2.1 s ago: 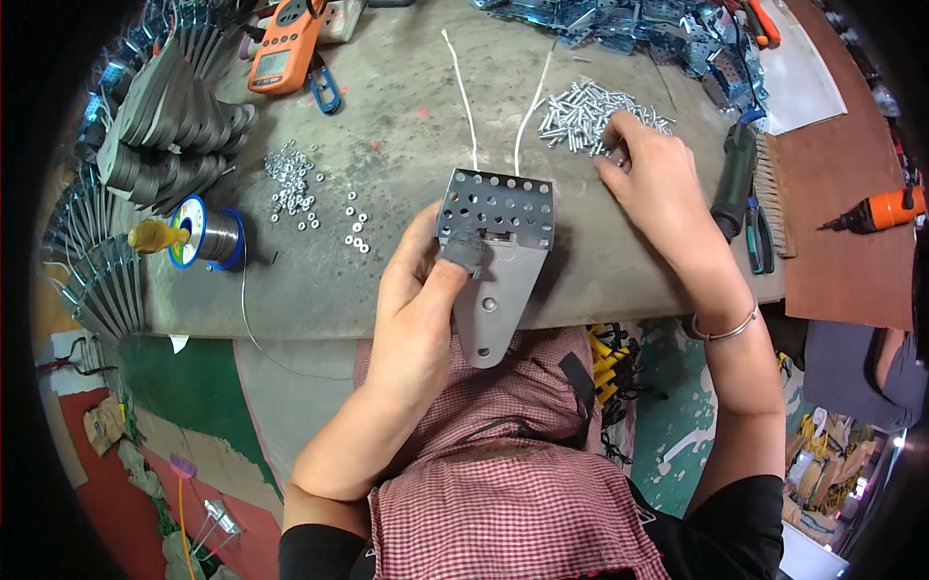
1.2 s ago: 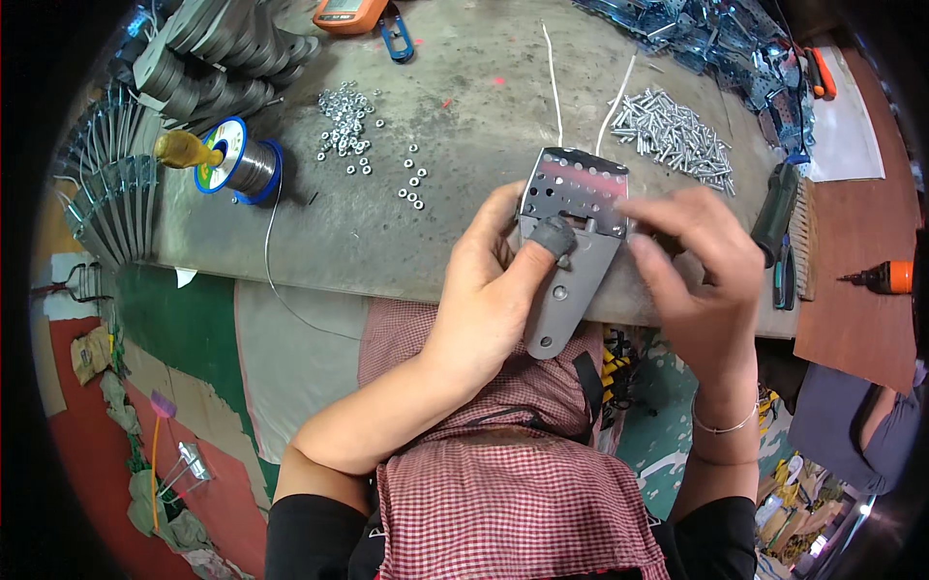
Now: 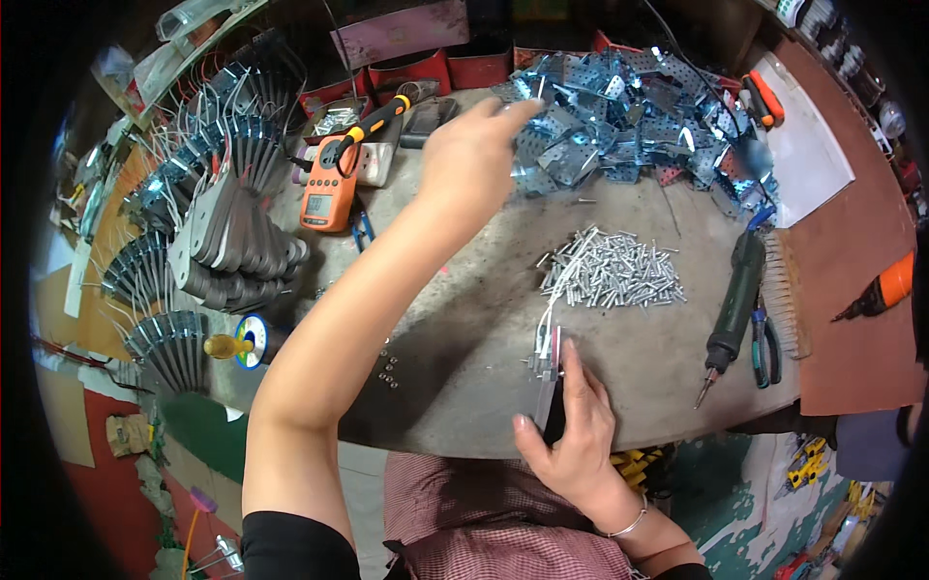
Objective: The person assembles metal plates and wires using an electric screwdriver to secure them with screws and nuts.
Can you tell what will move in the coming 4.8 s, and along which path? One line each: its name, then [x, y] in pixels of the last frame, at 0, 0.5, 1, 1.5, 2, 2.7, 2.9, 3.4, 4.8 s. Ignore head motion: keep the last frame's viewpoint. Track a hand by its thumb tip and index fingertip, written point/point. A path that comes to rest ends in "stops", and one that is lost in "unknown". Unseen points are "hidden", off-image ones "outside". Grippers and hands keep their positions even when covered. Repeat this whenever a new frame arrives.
dark green electric screwdriver: [736, 302] [736, 302] [736, 302] [736, 302] [736, 302] [745, 348] [709, 344] [663, 350] [644, 362]
grey tapered plate with white wires: [549, 389] [542, 382] [522, 393] [497, 401] [495, 404] [493, 407] [493, 407] [492, 405] [482, 412]
perforated metal bracket: [557, 349] [556, 344] [528, 353] [499, 350] [488, 359] [493, 359] [493, 359] [489, 361] [477, 366]
perforated metal bracket: hidden [451, 255] [465, 371] [487, 345] [474, 356] [479, 358] [479, 358] [475, 355] [468, 363]
left hand: [501, 155]/[522, 124] [424, 241]/[443, 212] [425, 369]/[428, 340] [451, 346]/[443, 316] [489, 416]/[468, 377] [384, 401]/[377, 367] [375, 395]/[382, 376] [444, 399]/[442, 378] [481, 423]/[448, 372]
right hand: [519, 420]/[573, 344] [523, 414]/[575, 341] [501, 422]/[545, 352] [480, 424]/[511, 354] [652, 366]/[677, 309] [773, 312]/[743, 276] [764, 315]/[733, 287] [728, 325]/[698, 310] [719, 332]/[686, 319]

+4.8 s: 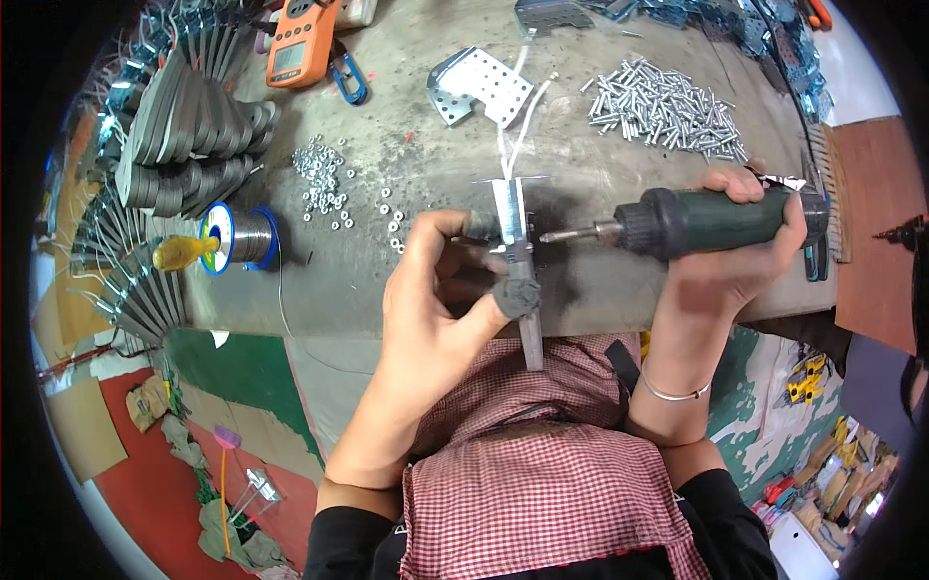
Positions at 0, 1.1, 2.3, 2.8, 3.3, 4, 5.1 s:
grey tapered plate with white wires: [523, 275] [529, 231] [528, 234] [527, 239] [527, 237] [526, 230] [510, 253]
perforated metal bracket: [518, 210] [548, 285] [552, 288] [547, 292] [536, 296] [537, 290] [532, 307]
perforated metal bracket: [502, 209] [534, 296] [538, 301] [533, 304] [521, 308] [521, 302] [510, 318]
left hand: [526, 289]/[476, 224] [436, 313]/[456, 279] [498, 288]/[480, 256] [491, 295]/[479, 261] [495, 290]/[487, 253] [476, 286]/[484, 248] [473, 295]/[477, 288]
right hand: [798, 202]/[763, 178] [780, 186]/[743, 161] [780, 175]/[747, 170] [781, 176]/[748, 172] [775, 173]/[743, 176] [778, 181]/[744, 185] [781, 199]/[740, 176]

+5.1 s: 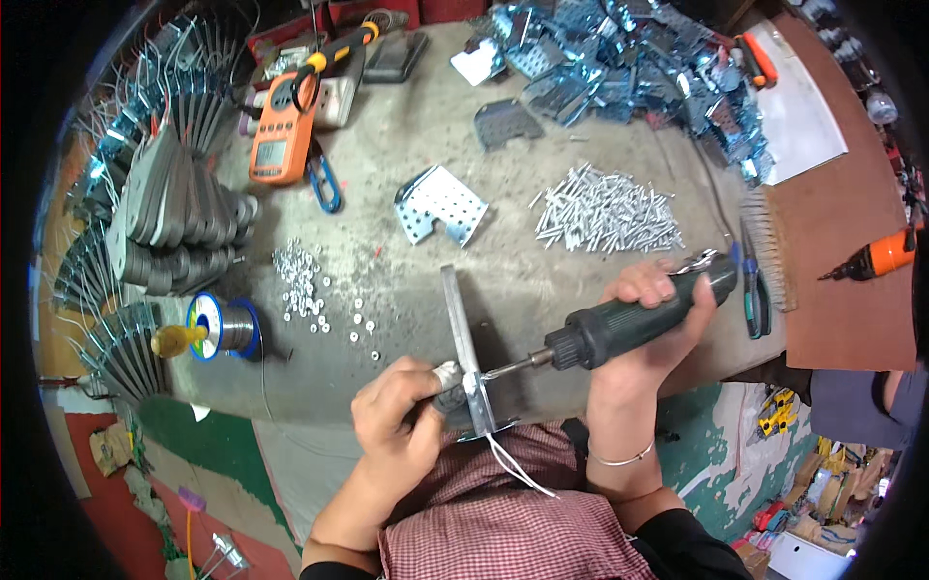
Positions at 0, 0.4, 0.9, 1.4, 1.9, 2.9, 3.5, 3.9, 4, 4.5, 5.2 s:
dark green electric screwdriver: [639, 318] [749, 251] hidden hidden hidden [738, 257] stops
grey tapered plate with white wires: [466, 352] [459, 345] [174, 384] [114, 379] [116, 382] [101, 406] hidden hidden hidden hidden hidden
grey tapered plate with white wires: hidden hidden [131, 229] [131, 229] [131, 229] [128, 214] [248, 395] [483, 427] [498, 442] [488, 407] [484, 394]
perforated metal bracket: [485, 405] [477, 387] hidden hidden hidden hidden hidden hidden hidden hidden hidden
perforated metal bracket: [467, 410] [453, 399] [178, 387] [92, 363] [93, 365] [82, 394] hidden hidden hidden hidden hidden
perforated metal bracket: hidden hidden [586, 99] [639, 97] [652, 192] [598, 294] [525, 438] [513, 401] [520, 405] [490, 340] [488, 334]
left hand: [435, 393]/[437, 388] [422, 375]/[458, 329] [196, 446]/[129, 370] [129, 379]/[87, 374] [140, 383]/[94, 386] [138, 228]/[118, 184] [258, 456]/[140, 318] [497, 421]/[489, 348] [498, 413]/[489, 348] [468, 371]/[486, 328] [459, 379]/[443, 306]
right hand: [712, 281]/[672, 267] [755, 259]/[756, 234] [600, 118]/[603, 76] [634, 88]/[638, 79] [667, 172]/[651, 164] [612, 292]/[605, 299] [542, 424]/[549, 412] [542, 406]/[555, 384] [550, 405]/[560, 372] [659, 241]/[663, 228] [650, 237]/[656, 217]

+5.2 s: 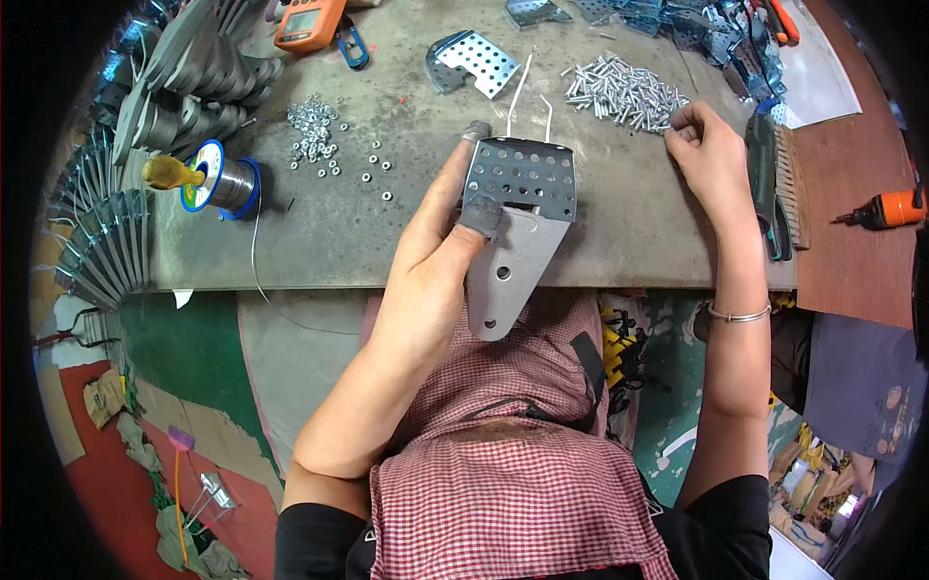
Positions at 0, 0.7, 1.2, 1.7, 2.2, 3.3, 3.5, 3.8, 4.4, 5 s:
grey tapered plate with white wires: [511, 249] [525, 248] [540, 272] [558, 219] [582, 226] [535, 214] [530, 219] [528, 219] stops
perforated metal bracket: [479, 62] [479, 62] [479, 62] [479, 62] hidden [496, 153] [502, 156] [512, 150] [503, 152] [505, 155]
perforated metal bracket: [523, 177] [528, 174] [547, 174] [567, 156] [605, 173] [550, 149] [546, 153] [541, 154] [533, 159] [541, 157]
small silver screw: [672, 128] [578, 205] hidden hidden hidden hidden hidden hidden hidden hidden
left hand: [490, 214]/[473, 153] [504, 221]/[502, 163] [529, 258]/[515, 185] [558, 240]/[543, 156] [460, 55]/[471, 24] [452, 155]/[459, 113] [464, 149]/[466, 108] [478, 177]/[466, 136] [532, 243]/[503, 174] [369, 209]/[365, 160]
right hand: [677, 139]/[683, 123] [600, 214]/[599, 197] [556, 212]/[529, 185] [543, 261]/[590, 154] [565, 254]/[625, 174] [517, 240]/[561, 157] [513, 247]/[558, 162] [505, 254]/[552, 160] [766, 186]/[789, 163] [781, 170]/[784, 156]

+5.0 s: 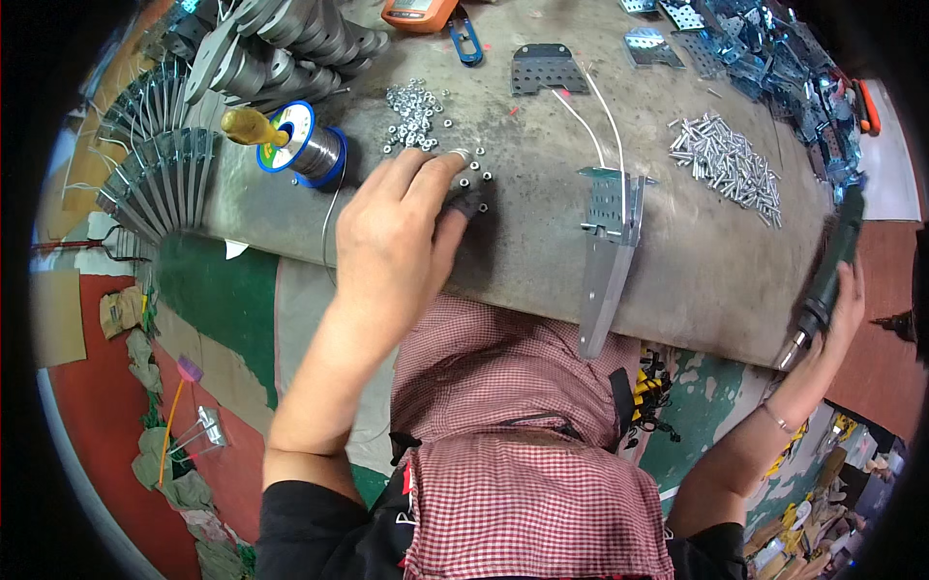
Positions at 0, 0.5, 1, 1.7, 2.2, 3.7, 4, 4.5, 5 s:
dark green electric screwdriver: [833, 264] [789, 273] [755, 261] [750, 268] [745, 259] [739, 262] [736, 265] [738, 268] [820, 253]
grey tapered plate with white wires: [607, 265] [607, 265] [607, 266] [602, 270] [590, 270] [600, 230] [594, 235] [585, 239] [569, 248]
perforated metal bracket: [605, 202] [605, 202] [605, 200] [609, 205] [579, 202] [596, 293] [594, 296] [586, 302] [569, 275]
perforated metal bracket: [636, 207] [636, 207] [624, 207] [615, 208] [593, 206] [613, 288] [607, 290] [597, 298] [602, 276]
left hand: [456, 217]/[463, 168] [494, 229]/[503, 194] [570, 249]/[574, 216] [566, 254]/[568, 240] [594, 277]/[555, 213] [560, 272]/[566, 242] [560, 273]/[565, 241] [555, 275]/[554, 260] [531, 248]/[580, 214]
right hand: [839, 257]/[845, 242] [853, 272]/[832, 229] [818, 260]/[794, 239] [821, 273]/[799, 247] [814, 259]/[785, 231] [803, 252]/[778, 242] [804, 256]/[780, 238] [811, 264]/[785, 241] [831, 263]/[834, 241]

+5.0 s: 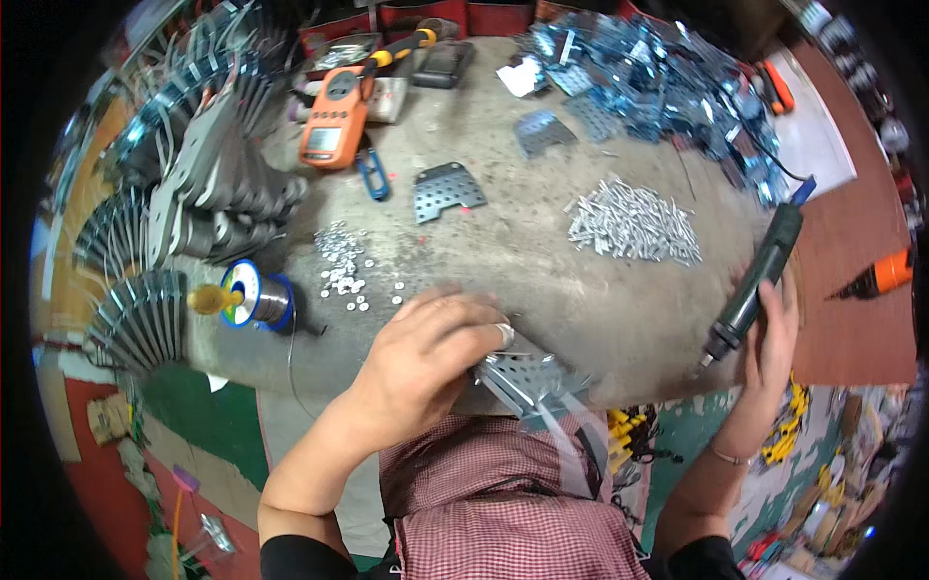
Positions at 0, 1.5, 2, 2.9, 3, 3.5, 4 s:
grey tapered plate with white wires: [501, 362] [133, 354] [135, 351] [121, 251] [121, 244] [126, 236] [127, 231]
perforated metal bracket: [501, 389] [109, 341] [113, 341] [108, 239] [110, 231] [112, 221] [112, 213]
perforated metal bracket: hidden outside outside [705, 361] [703, 355] [703, 342] [702, 338]
fanned stack of wired plate assemblies: [139, 316] [157, 303] [160, 299] [155, 217] [156, 211] [154, 203] [156, 196]
left hand: [471, 365]/[505, 332] [137, 369]/[143, 343] [139, 364]/[157, 329] [122, 267]/[146, 244] [123, 260]/[145, 236] [123, 249]/[146, 225] [126, 243]/[147, 217]
right hand: [771, 284]/[773, 260] outside outside [706, 343]/[679, 341] [720, 348]/[685, 332] [718, 335]/[687, 328] [724, 336]/[681, 329]

